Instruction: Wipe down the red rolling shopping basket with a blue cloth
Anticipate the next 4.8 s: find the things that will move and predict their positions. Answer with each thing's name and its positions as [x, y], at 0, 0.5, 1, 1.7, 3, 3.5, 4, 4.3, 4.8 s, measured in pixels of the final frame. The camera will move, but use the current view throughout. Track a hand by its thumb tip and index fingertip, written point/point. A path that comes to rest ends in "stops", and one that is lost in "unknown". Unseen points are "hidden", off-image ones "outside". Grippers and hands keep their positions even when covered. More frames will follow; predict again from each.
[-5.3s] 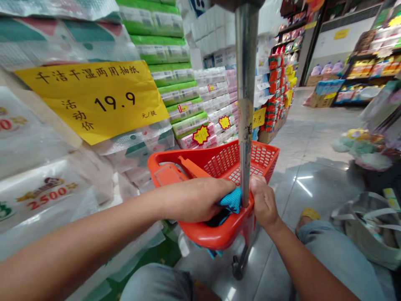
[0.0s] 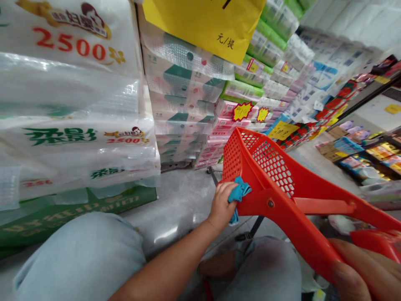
red rolling shopping basket: hidden hidden [274, 181] [279, 190] [263, 185] [258, 184] [250, 182] [246, 183] [254, 185]
blue cloth: [238, 194] [240, 190] [285, 224] [254, 188] [211, 154] [209, 147] [202, 160] [225, 202] [235, 224]
left hand: [240, 201]/[246, 189] [243, 195]/[248, 184] [272, 224]/[281, 206] [255, 200]/[264, 187] [213, 164]/[214, 152] [210, 159]/[208, 146] [206, 171]/[201, 160] [221, 205]/[221, 195] [230, 233]/[232, 220]

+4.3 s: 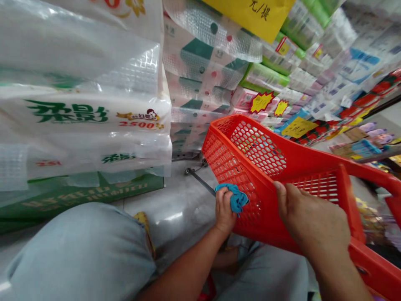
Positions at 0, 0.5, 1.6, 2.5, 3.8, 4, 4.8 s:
red rolling shopping basket: [264, 180] [273, 184] [270, 179] [301, 190] [296, 200] [292, 203] [290, 198]
blue cloth: [234, 197] [242, 220] [186, 164] [229, 146] [202, 208] [197, 160] [250, 182]
left hand: [230, 199]/[231, 189] [237, 228]/[240, 215] [193, 171]/[182, 164] [225, 158]/[228, 149] [203, 205]/[203, 196] [202, 166]/[203, 161] [250, 182]/[248, 179]
right hand: [279, 187]/[290, 197] [284, 187]/[296, 200] [293, 191]/[307, 203] [254, 212]/[254, 221] [265, 259]/[266, 272] [264, 282]/[268, 294] [324, 204]/[320, 226]

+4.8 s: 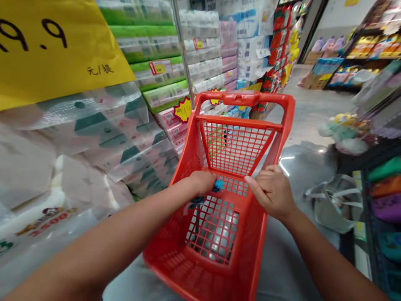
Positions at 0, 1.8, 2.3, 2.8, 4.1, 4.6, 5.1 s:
red rolling shopping basket: [222, 192] [219, 191] [214, 196] [213, 199] [216, 201] [215, 206] [210, 215]
blue cloth: [214, 186] [204, 189] [197, 207] [218, 220] [222, 284] [253, 265] [268, 280]
left hand: [213, 186]/[212, 183] [220, 203]/[218, 195] [217, 221]/[213, 211] [229, 238]/[230, 223] [246, 274]/[241, 264] [247, 244]/[249, 228] [263, 269]/[260, 237]
right hand: [246, 180]/[260, 198] [229, 192]/[243, 201] [228, 192]/[241, 199] [229, 191]/[241, 197] [231, 190]/[245, 196] [239, 187]/[233, 195] [268, 188]/[243, 193]

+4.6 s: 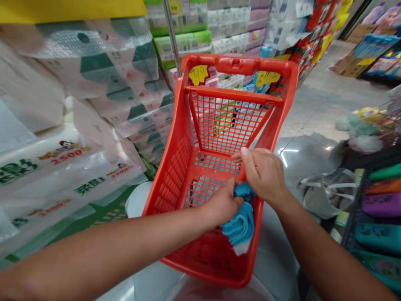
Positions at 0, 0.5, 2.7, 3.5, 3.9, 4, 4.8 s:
red rolling shopping basket: [216, 166] [211, 173] [209, 163] [218, 145] [215, 149] stops
blue cloth: [240, 219] [252, 230] [252, 156] [272, 94] [209, 86] [193, 84] [168, 127]
left hand: [239, 203]/[242, 193] [249, 222]/[252, 199] [257, 153]/[258, 146] [260, 111]/[274, 99] [204, 87]/[208, 88] [190, 84]/[193, 86] [166, 122]/[179, 116]
right hand: [245, 150]/[235, 160] [275, 151]/[246, 158] [270, 159]/[245, 158] [259, 153]/[237, 155] [247, 154]/[233, 166] stops

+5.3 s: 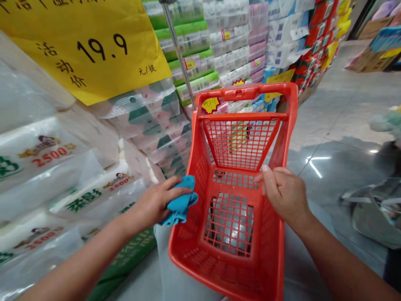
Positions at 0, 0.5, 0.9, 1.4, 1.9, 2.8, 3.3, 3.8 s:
red rolling shopping basket: [233, 184] [231, 182] [233, 173] [240, 163] [237, 167] [237, 176] [233, 177] [230, 177]
blue cloth: [180, 201] [187, 155] [191, 130] [202, 159] [178, 139] [177, 175] [193, 207] [204, 249]
right hand: [261, 169]/[255, 183] [256, 174]/[257, 189] [254, 174]/[258, 195] [251, 165]/[251, 184] [251, 165]/[253, 186] [251, 168]/[252, 186] [243, 172]/[245, 189] [244, 174]/[246, 191]

